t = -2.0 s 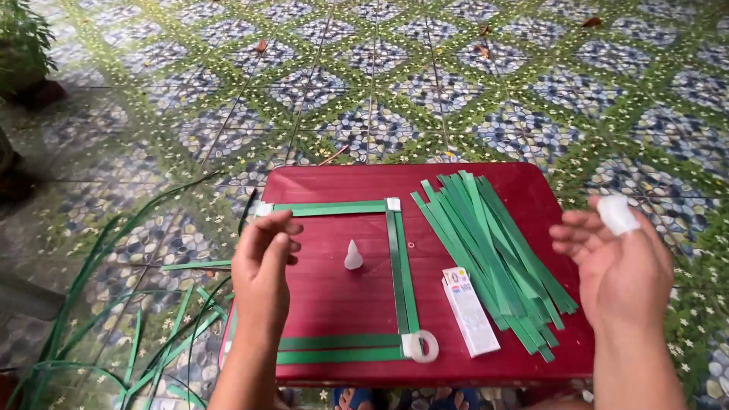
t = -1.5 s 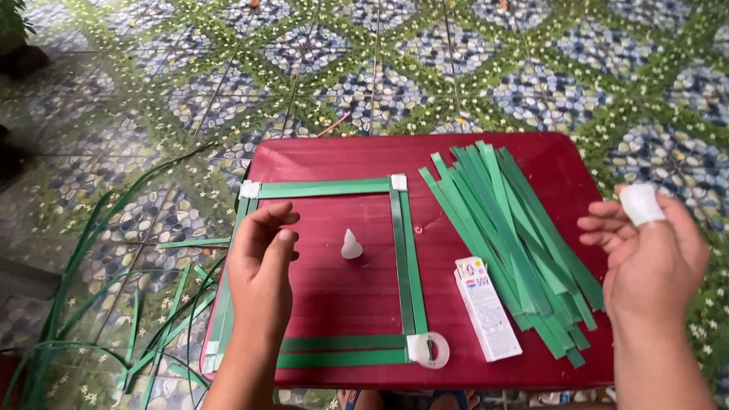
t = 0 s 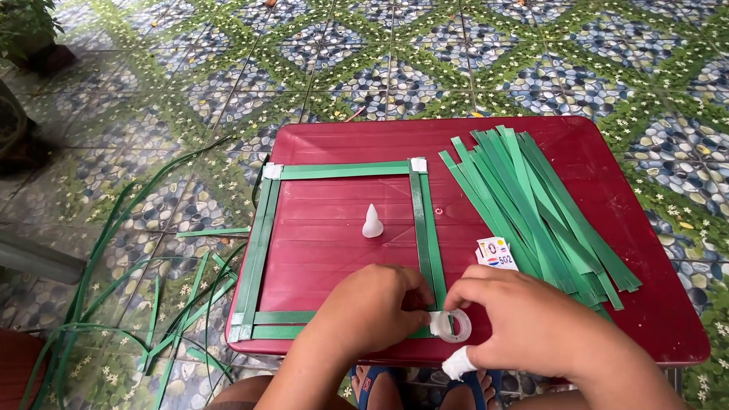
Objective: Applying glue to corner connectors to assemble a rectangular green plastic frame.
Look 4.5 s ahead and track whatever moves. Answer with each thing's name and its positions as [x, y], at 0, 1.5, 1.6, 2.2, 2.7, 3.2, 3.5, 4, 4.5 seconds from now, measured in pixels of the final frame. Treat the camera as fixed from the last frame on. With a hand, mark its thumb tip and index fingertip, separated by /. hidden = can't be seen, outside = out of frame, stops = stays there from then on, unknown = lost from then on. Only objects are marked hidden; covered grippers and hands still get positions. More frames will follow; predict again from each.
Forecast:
clear tape roll: [454, 326] [610, 220] stops
small translucent glue bottle: [372, 227] [377, 229] [376, 230] [393, 236] [462, 266] [494, 230] [496, 227] [499, 226] [486, 230]
pointed glue bottle cap: [371, 212] [376, 215] [374, 216] [393, 229] [452, 246] [493, 204] [496, 201] [500, 197] [484, 205]
left hand: [425, 320]/[425, 307] [386, 239]/[373, 208] [383, 239]/[374, 217] [409, 244]/[402, 245] [441, 276]/[445, 241] [432, 323]/[460, 317] [437, 317]/[454, 318] [433, 310]/[428, 308] [436, 329]/[444, 309]
right hand: [480, 349]/[451, 319] [598, 230]/[605, 219] [598, 226]/[603, 221] [488, 282]/[468, 254] [461, 290]/[446, 264] [484, 250]/[472, 238] [486, 248]/[476, 236] [490, 243]/[479, 234] [476, 256]/[464, 239]

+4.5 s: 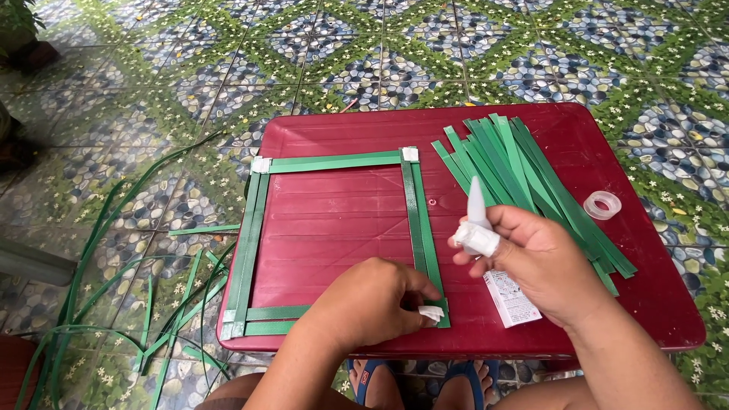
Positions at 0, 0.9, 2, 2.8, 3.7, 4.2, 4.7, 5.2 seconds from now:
small translucent glue bottle: [478, 221] [446, 250] [478, 275] [489, 259] [473, 266] [476, 263] [471, 266] [470, 273]
pointed glue bottle cap: [475, 195] [436, 228] [477, 257] [492, 240] [474, 246] [478, 245] [469, 245] [464, 248]
small folded white paper square: [431, 313] [387, 275] [380, 266] [364, 267] stops
left hand: [428, 323]/[437, 302] [388, 276]/[374, 285] [388, 278]/[384, 255] [369, 321]/[377, 254] [384, 264]/[374, 236] [384, 265]/[376, 237] [384, 263]/[376, 252] [405, 273]/[415, 266]
right hand: [468, 248]/[456, 230] [445, 271]/[427, 262] [473, 292]/[454, 284] [467, 271]/[453, 254] [464, 286]/[452, 265] [466, 284]/[456, 260] [465, 286]/[453, 262] [459, 292]/[451, 262]

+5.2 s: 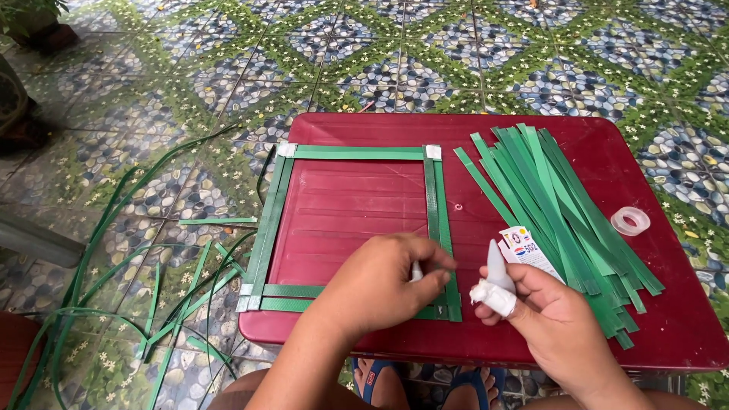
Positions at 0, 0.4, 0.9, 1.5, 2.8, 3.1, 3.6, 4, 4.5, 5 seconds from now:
small translucent glue bottle: [500, 281] [499, 278] [483, 287] [482, 289] [492, 281] stops
pointed glue bottle cap: [496, 256] [492, 252] [471, 262] [470, 263] [484, 254] stops
left hand: [443, 276]/[450, 270] [421, 311]/[439, 303] [416, 308]/[439, 304] [416, 309]/[439, 305] [426, 314]/[443, 305] [429, 313]/[448, 303] [424, 320]/[445, 313] [422, 316]/[441, 307] [425, 318]/[449, 308] [423, 322]/[449, 305]
right hand: [490, 299]/[480, 269] [487, 292]/[471, 282] [476, 306]/[463, 285] [475, 308]/[463, 284] [483, 294]/[470, 280] stops

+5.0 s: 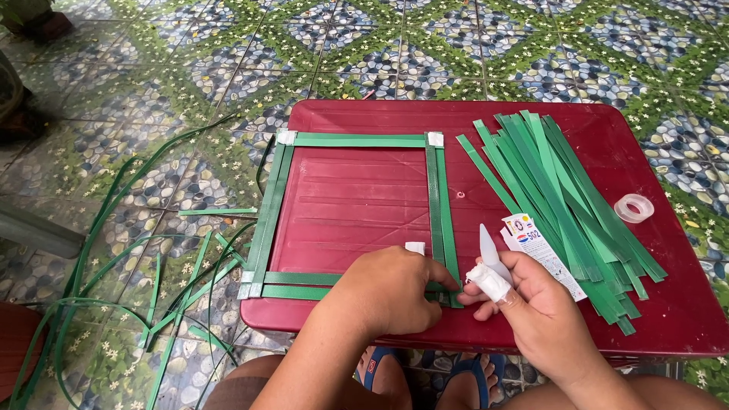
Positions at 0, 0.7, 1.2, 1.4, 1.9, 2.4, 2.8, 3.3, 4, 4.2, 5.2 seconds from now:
small translucent glue bottle: [494, 266] [487, 282] [490, 277] [491, 278] [496, 292] [484, 287] [493, 295] [478, 288] [501, 294] [495, 286] [508, 310]
pointed glue bottle cap: [486, 241] [472, 257] [478, 261] [484, 264] [491, 266] [492, 272] [492, 277] [492, 265] [491, 249] [482, 244] [503, 276]
left hand: [428, 308]/[454, 291] [478, 261]/[498, 252] [480, 242]/[486, 242] [489, 246]/[496, 246] [496, 256]/[519, 283] [479, 236]/[495, 268] [499, 241]/[520, 296] [466, 232]/[485, 271] [500, 246]/[517, 279] [488, 241]/[504, 274] [445, 217]/[503, 189]
right hand: [486, 284]/[474, 267] [479, 297]/[463, 284] [483, 292]/[471, 274] [485, 293]/[471, 282] [497, 301]/[470, 293] [479, 309]/[471, 264] [496, 314]/[480, 325] [470, 309]/[457, 265] [504, 309]/[484, 283] [489, 307]/[471, 277] [506, 321]/[489, 324]

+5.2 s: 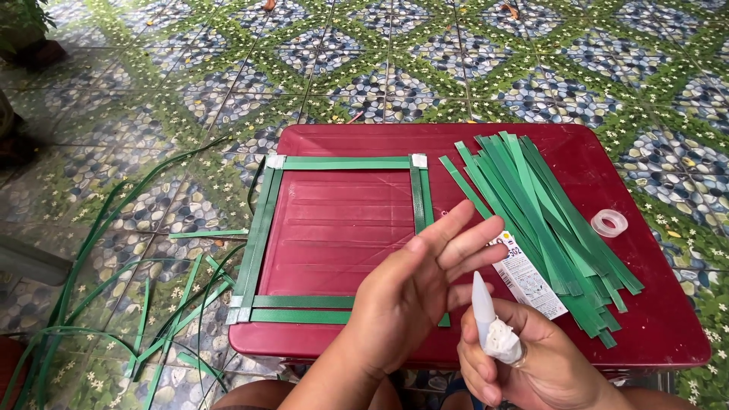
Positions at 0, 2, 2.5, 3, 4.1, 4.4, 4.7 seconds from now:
small translucent glue bottle: [486, 325] [507, 332] [500, 330] [492, 320] [523, 323] [525, 344] [524, 348]
pointed glue bottle cap: [481, 292] [510, 306] hidden hidden hidden [358, 247] [358, 247]
left hand: [420, 238]/[475, 209] [516, 313]/[534, 334] [501, 289]/[515, 327] [488, 281]/[520, 299] [425, 249]/[433, 237] [521, 342]/[525, 310] [518, 357]/[520, 327]

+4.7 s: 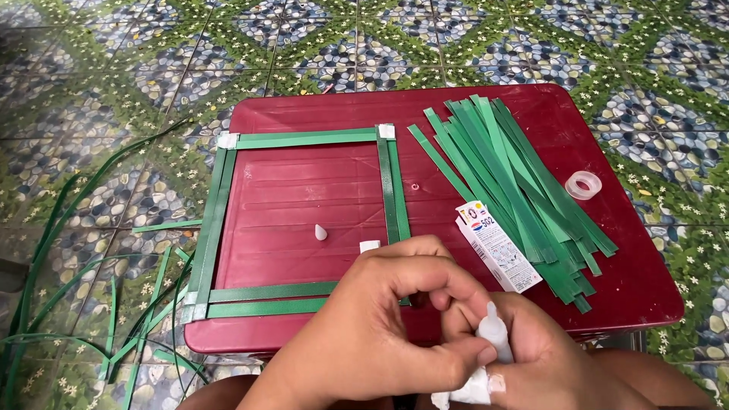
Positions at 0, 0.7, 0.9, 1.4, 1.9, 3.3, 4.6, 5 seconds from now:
small translucent glue bottle: [493, 335] [497, 266] [505, 262] [477, 283] [461, 291] [448, 292] stops
small folded white paper square: [369, 247] [369, 247] [369, 247] [362, 262] [351, 254] [339, 247] stops
left hand: [485, 349]/[486, 315] [383, 266]/[382, 223] [359, 262]/[360, 236] [368, 249]/[356, 253] [354, 253]/[352, 254] [345, 239]/[356, 241] stops
right hand: [456, 378]/[487, 360] [496, 297]/[483, 251] [501, 286]/[495, 258] [484, 309]/[473, 277] [469, 313]/[458, 287] [454, 311]/[445, 288] [456, 310]/[445, 289] [461, 311]/[449, 288]

